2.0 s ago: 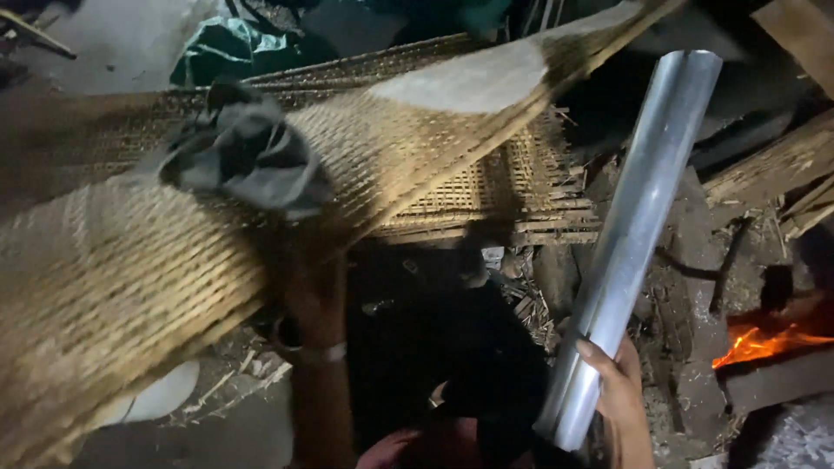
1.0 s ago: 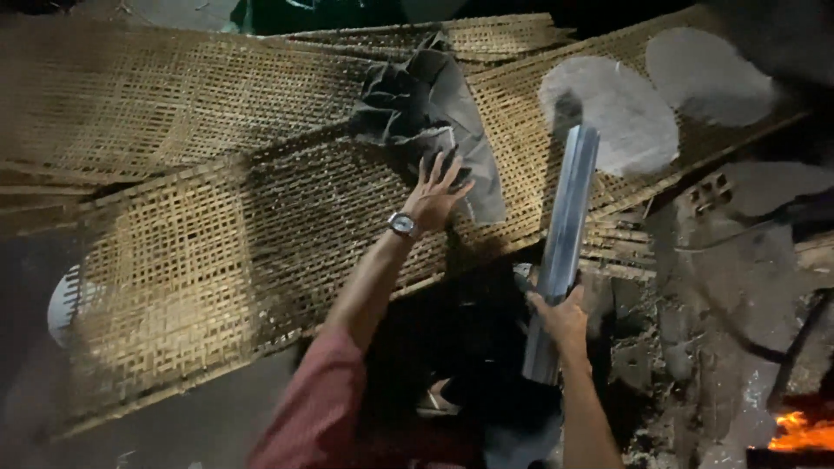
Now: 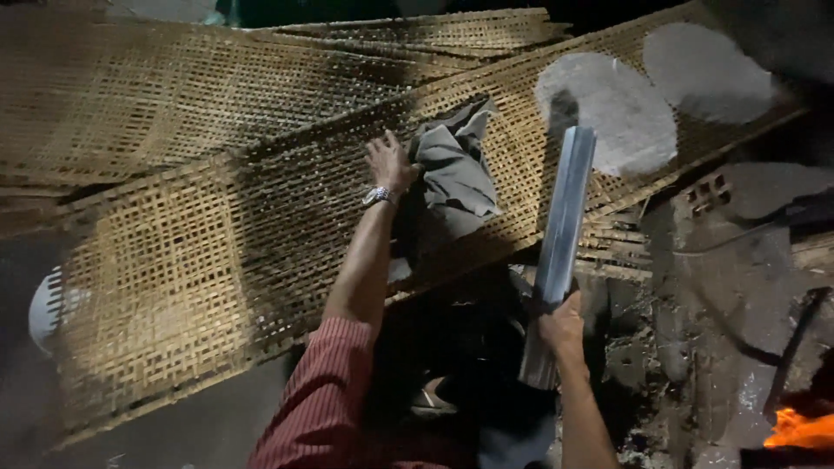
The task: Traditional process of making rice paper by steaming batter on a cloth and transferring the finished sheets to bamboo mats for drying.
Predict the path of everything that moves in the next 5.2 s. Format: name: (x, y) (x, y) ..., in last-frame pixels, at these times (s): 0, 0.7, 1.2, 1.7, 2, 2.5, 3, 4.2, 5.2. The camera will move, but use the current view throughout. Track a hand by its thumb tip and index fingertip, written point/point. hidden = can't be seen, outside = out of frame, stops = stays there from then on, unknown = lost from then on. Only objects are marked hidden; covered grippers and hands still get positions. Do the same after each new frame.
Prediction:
shiny metal roller tube: (559, 250) (559, 251) (596, 223) (595, 212) (586, 210) (600, 214) (595, 207) (487, 228) (471, 228)
grey wiping cloth: (446, 176) (451, 160) (428, 143) (548, 139) (471, 76) (311, 145) (380, 162) (206, 210) (213, 184)
left hand: (420, 166)/(389, 133) (452, 168)/(447, 139) (436, 192)/(429, 176) (544, 195)/(541, 182) (479, 123)/(476, 123) (321, 194)/(316, 185) (394, 210)/(398, 213) (292, 190)/(249, 150) (343, 152)/(343, 138)
right hand: (543, 318)/(567, 302) (525, 304)/(564, 301) (558, 260)/(577, 281) (567, 247)/(608, 257) (560, 244)/(605, 259) (574, 256)/(606, 268) (559, 253)/(593, 266) (472, 278)/(511, 247) (456, 274)/(498, 246)

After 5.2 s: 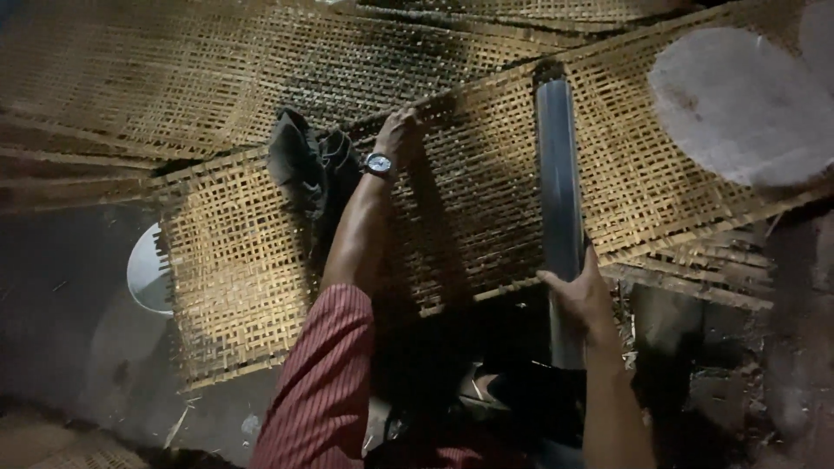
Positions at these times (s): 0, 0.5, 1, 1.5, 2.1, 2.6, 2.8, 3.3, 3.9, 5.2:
shiny metal roller tube: (562, 221) (563, 221) (562, 222) (564, 223) (560, 225) (561, 224) (562, 225) (691, 373) outside (483, 208)
grey wiping cloth: (310, 167) (310, 167) (310, 167) (310, 167) (495, 142) (297, 176) (351, 195) (591, 247) (430, 249) hidden
left hand: (423, 127)/(424, 112) (414, 124)/(408, 125) (418, 124)/(409, 122) (334, 123)/(256, 115) (497, 152)/(490, 144) (319, 186)/(313, 188) (383, 208)/(371, 206) (619, 267)/(632, 239) (397, 225)/(410, 226) (482, 254)/(442, 204)
right hand: (540, 272)/(589, 244) (540, 271)/(588, 250) (539, 276)/(588, 254) (543, 274)/(595, 254) (545, 280)/(594, 260) (545, 278)/(588, 255) (541, 271)/(576, 254) (620, 415)/(707, 391) outside (567, 387)/(579, 353)

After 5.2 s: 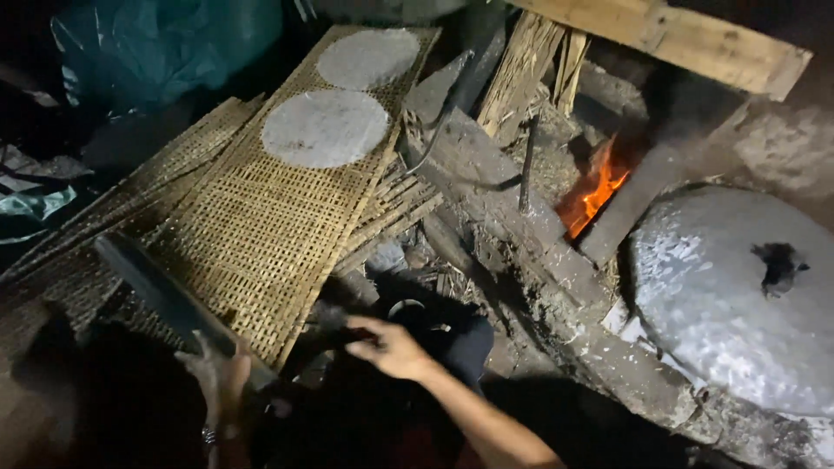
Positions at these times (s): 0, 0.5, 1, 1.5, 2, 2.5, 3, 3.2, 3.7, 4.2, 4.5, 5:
shiny metal roller tube: (182, 310) (181, 305) (178, 293) (165, 302) stops
thin iron poker rod: (528, 163) (528, 163) (528, 163) (528, 163) (528, 163) (524, 144) (513, 119) (522, 137) (530, 163) (521, 121) stops
left hand: (246, 334)/(186, 335) (254, 337)/(202, 314) (271, 330)/(219, 309) (371, 262)/(345, 243) (441, 97)/(428, 96) (445, 87)/(417, 80) (446, 95)/(417, 84) (450, 93)/(418, 84) (454, 89)/(421, 86) stops
right hand: (351, 348)/(347, 322) (503, 333)/(500, 315) (556, 332)/(557, 318) (568, 311)/(568, 303) (554, 188)/(550, 191) (520, 202)/(532, 190) (496, 153)/(506, 152) (515, 169)/(521, 167) (523, 176)/(540, 192) (520, 140)/(528, 148) (513, 153)/(517, 154) (554, 37)/(591, 3)

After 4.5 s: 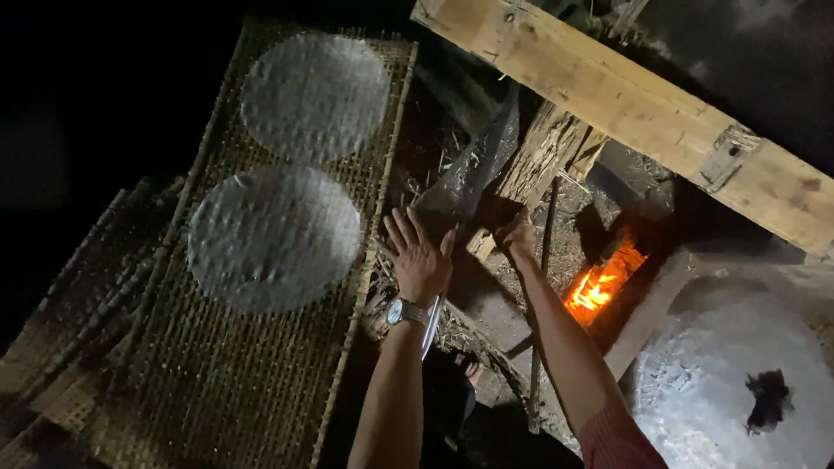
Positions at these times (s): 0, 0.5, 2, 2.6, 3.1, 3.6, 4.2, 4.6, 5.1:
pale wooden plank: (639, 115) (639, 115) (732, 250) (748, 258) (702, 255) (689, 258) (654, 237) (583, 236) (583, 236)
right hand: (508, 219)/(511, 213) (586, 151)/(648, 123) (769, 230)/(737, 233) (672, 346)/(669, 290) (613, 306)/(616, 301) (614, 294)/(614, 290) (600, 292)/(606, 287) (589, 306)/(597, 294) outside

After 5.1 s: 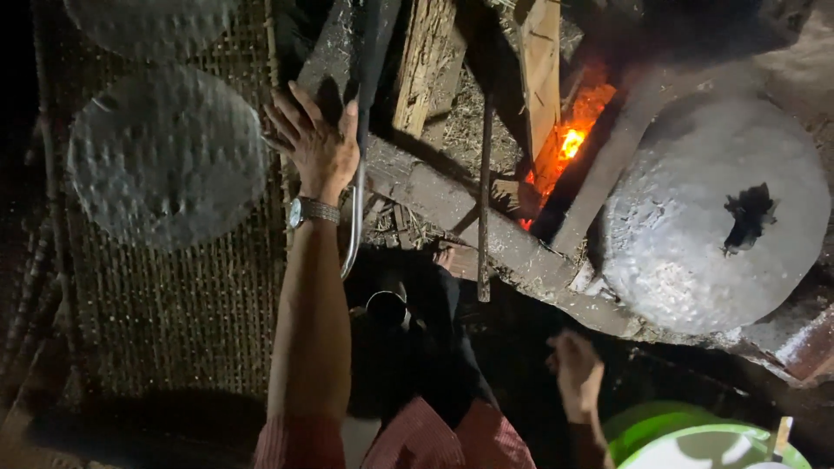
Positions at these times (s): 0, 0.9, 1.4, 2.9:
left hand: (353, 106)/(288, 86) (464, 379)/(451, 388) (565, 402)/(571, 387) (558, 313)/(537, 273)
right hand: (565, 336)/(556, 336) (593, 408)/(627, 373) outside (741, 212)/(747, 226)

